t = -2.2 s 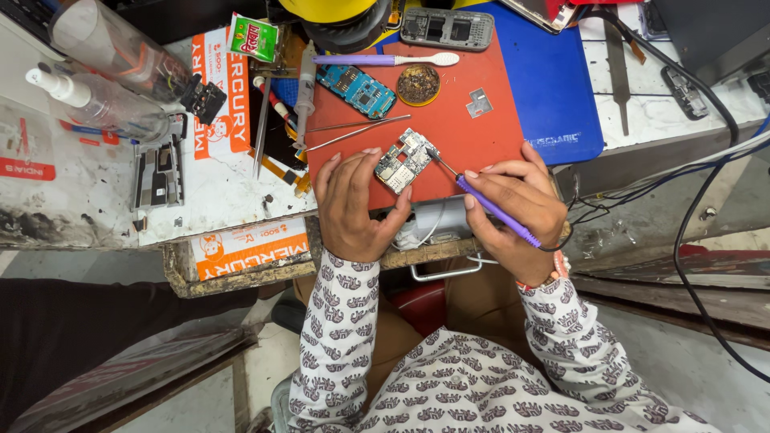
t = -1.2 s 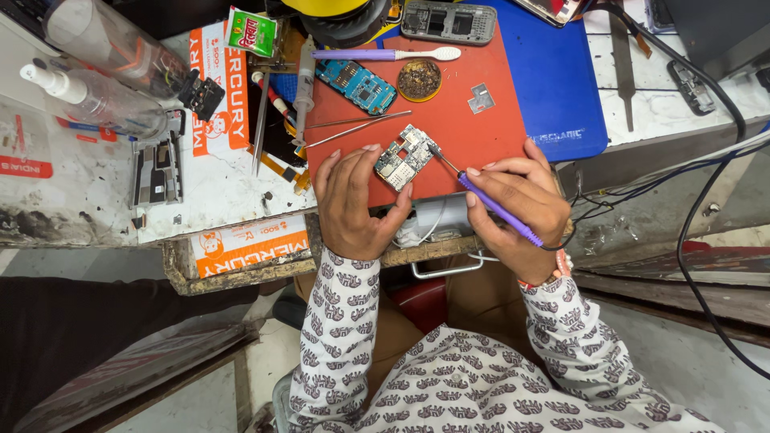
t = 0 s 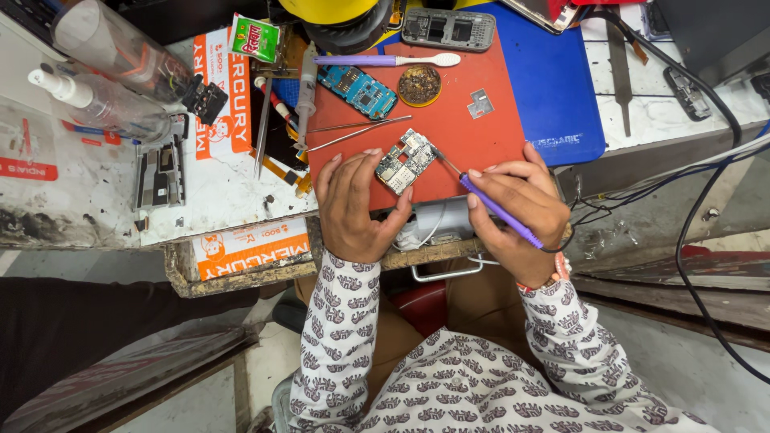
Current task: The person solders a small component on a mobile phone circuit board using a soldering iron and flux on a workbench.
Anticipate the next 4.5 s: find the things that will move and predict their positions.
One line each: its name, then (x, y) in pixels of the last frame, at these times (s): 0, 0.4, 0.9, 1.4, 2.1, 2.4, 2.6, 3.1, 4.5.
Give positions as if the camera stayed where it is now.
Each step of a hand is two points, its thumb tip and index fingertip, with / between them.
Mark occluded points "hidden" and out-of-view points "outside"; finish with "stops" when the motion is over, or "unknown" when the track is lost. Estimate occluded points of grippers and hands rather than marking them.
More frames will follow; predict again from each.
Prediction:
purple-handled soldering iron: (486, 201) (483, 200) (486, 201) (482, 199) (478, 195) (473, 198) (477, 192) (477, 194) (505, 189)
phone circuit board with silver shields: (407, 161) (407, 159) (406, 159) (397, 159) (391, 154) (387, 153) (385, 155) (385, 155) (399, 163)
left hand: (405, 188)/(376, 151) (404, 186)/(376, 149) (405, 186)/(376, 149) (401, 184)/(370, 143) (396, 182)/(366, 141) (393, 181)/(362, 140) (392, 181)/(359, 138) (392, 179)/(361, 138) (374, 184)/(373, 137)
right hand: (469, 196)/(468, 174) (469, 196)/(466, 175) (470, 196)/(468, 175) (466, 194)/(465, 172) (461, 188)/(458, 169) (457, 187)/(454, 169) (459, 182)/(457, 169) (460, 181)/(457, 167) (489, 189)/(486, 176)

